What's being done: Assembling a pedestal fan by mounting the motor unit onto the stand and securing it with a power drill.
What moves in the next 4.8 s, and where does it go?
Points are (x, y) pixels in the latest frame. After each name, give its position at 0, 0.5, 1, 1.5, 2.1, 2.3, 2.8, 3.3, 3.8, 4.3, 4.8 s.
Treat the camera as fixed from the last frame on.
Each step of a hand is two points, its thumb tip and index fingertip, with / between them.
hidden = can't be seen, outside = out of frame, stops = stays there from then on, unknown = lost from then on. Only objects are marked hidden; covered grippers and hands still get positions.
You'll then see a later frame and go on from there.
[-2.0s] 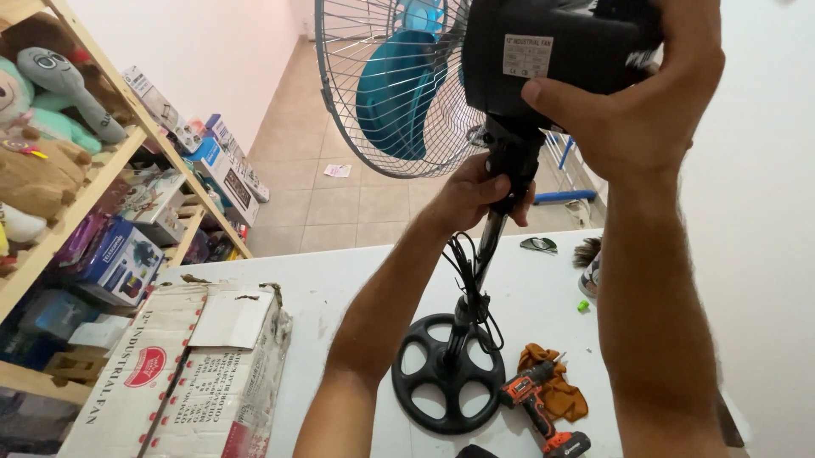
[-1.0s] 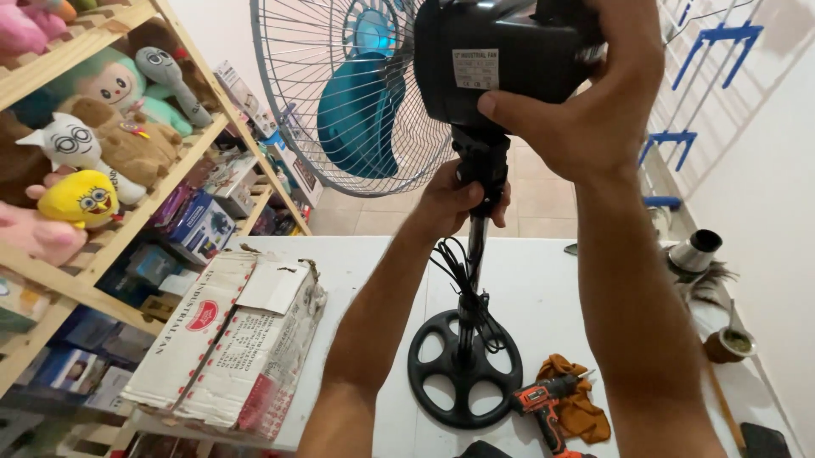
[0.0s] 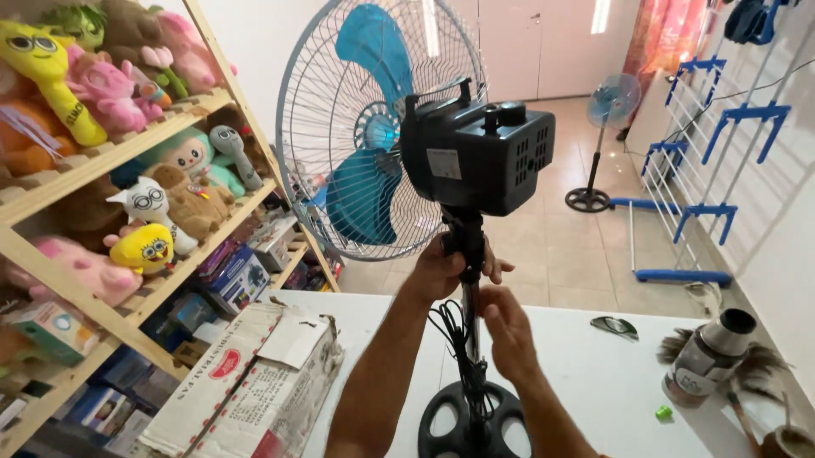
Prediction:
pedestal fan with black motor and blue blades: (446, 159) (441, 160) (447, 165) (443, 162) (438, 160) (437, 159) (428, 156) (423, 142) (421, 139) (425, 144) (426, 156)
left hand: (463, 261)/(487, 261) (456, 263)/(483, 266) (454, 263)/(482, 264) (448, 263)/(480, 258) (446, 259)/(478, 255) (449, 259)/(480, 251) (431, 245)/(475, 229) (458, 231)/(471, 240) (462, 234)/(472, 242) (459, 237)/(474, 243) (452, 243)/(470, 247)
right hand: (492, 301)/(474, 291) (476, 284)/(450, 283) (479, 281)/(468, 248) (485, 277)/(447, 307) (476, 290)/(452, 297) (501, 323)/(488, 313) (480, 332)/(482, 317) (468, 291)/(455, 302) (469, 291)/(454, 301) (466, 294)/(454, 302) (554, 426)/(557, 421)

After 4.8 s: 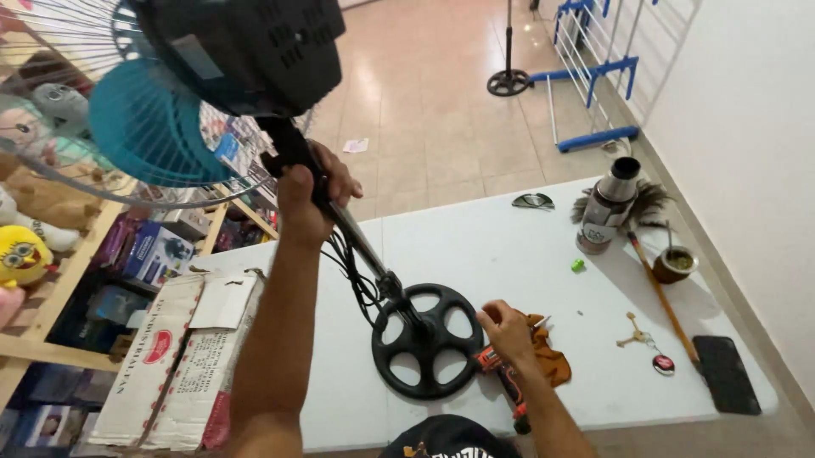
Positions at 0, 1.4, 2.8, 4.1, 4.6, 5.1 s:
pedestal fan with black motor and blue blades: (223, 64) (324, 163) (311, 169) (243, 62) (249, 64) (257, 60)
orange and black cordless drill: (502, 365) (502, 365) (518, 346) (514, 362) (490, 345) (478, 349)
small metal screw: (581, 312) (563, 319) hidden (371, 212) (351, 198) hidden
left hand: (297, 169)/(330, 168) (314, 186)/(336, 170) (304, 190)/(327, 177) (357, 209)/(345, 141) (349, 205)/(357, 148) (346, 205)/(361, 151)
right hand: (479, 315)/(482, 310) (560, 316)/(561, 319) (512, 372)/(528, 365) (500, 361)/(501, 300) (485, 329)/(478, 292) (475, 337)/(473, 290)

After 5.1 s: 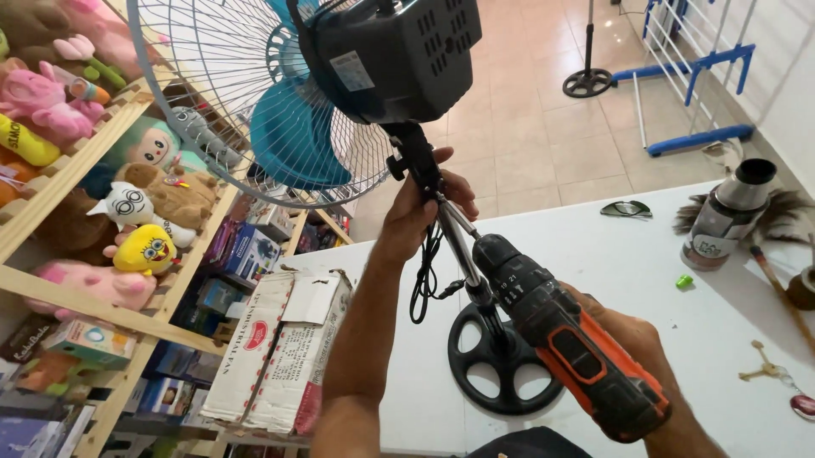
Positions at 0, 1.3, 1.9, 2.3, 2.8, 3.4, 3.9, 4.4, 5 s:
pedestal fan with black motor and blue blades: (364, 74) (371, 66) (374, 66) (376, 68) (373, 67) (370, 71) (372, 73) (365, 64) (418, 109)
orange and black cordless drill: (573, 343) (579, 305) (573, 296) (575, 298) (574, 300) (570, 300) (564, 304) (713, 364) (714, 405)
left hand: (436, 203)/(449, 152) (443, 201)/(457, 164) (444, 197)/(455, 164) (447, 198)/(457, 174) (446, 197)/(456, 181) (446, 201)/(454, 191) (448, 203)/(456, 192) (443, 196)/(446, 185) (439, 201)/(422, 169)
right hand: (559, 338)/(557, 290) (558, 325)/(548, 312) (559, 321)/(552, 299) (564, 317)/(549, 289) (545, 342)/(548, 298) (554, 335)/(554, 302) (565, 321)/(560, 315) (686, 358)/(693, 350) (700, 396)/(700, 409)

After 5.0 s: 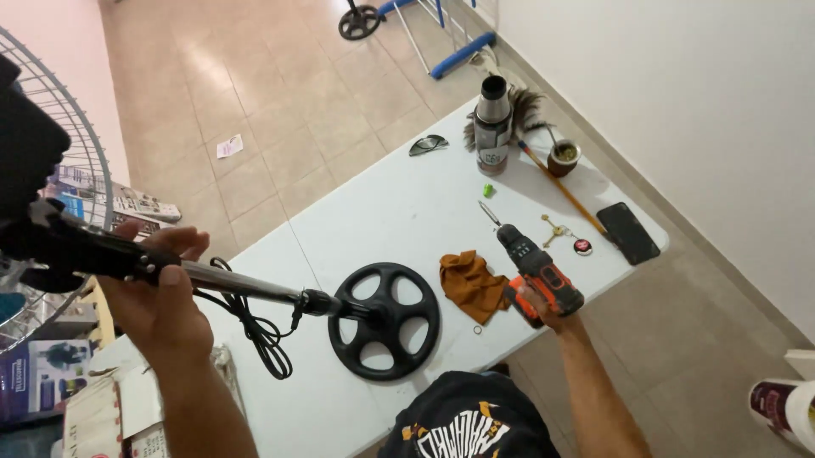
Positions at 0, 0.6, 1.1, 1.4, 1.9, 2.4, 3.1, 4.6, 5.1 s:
pedestal fan with black motor and blue blades: (32, 172) outside stops
orange and black cordless drill: (537, 277) (464, 252) (477, 243) (475, 233) (467, 237) (460, 239) (467, 248) (541, 248) (528, 265)
left hand: (174, 264)/(133, 229) (379, 284)/(365, 271) (430, 262)/(398, 155) (432, 251)/(398, 159) (429, 236)/(401, 168) (422, 234)/(395, 171) (426, 287)/(408, 169) (397, 359)/(392, 325) (408, 216)/(413, 209)
right hand: (526, 280)/(529, 290) (451, 245)/(449, 229) (452, 244)/(462, 225) (469, 255)/(485, 237) (434, 240)/(460, 221) (429, 256)/(452, 227) (429, 239)/(446, 223) (528, 257)/(530, 254) (512, 286)/(502, 268)

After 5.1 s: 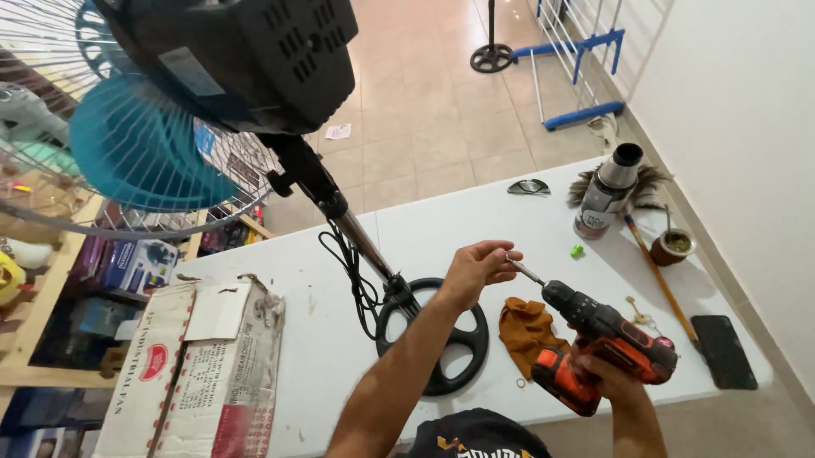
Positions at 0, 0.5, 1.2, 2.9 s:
pedestal fan with black motor and blue blades: (210, 70) (210, 70) (210, 70) (270, 49)
orange and black cordless drill: (605, 343) (597, 339) (593, 338) (524, 300)
small metal screw: (507, 257) (490, 247) (486, 250) hidden
left hand: (506, 251)/(510, 246) (485, 250)/(488, 241) (479, 247)/(488, 246) (337, 211)/(351, 167)
right hand: (580, 357)/(575, 335) (563, 352)/(568, 350) (559, 348)/(571, 353) (539, 374)/(548, 372)

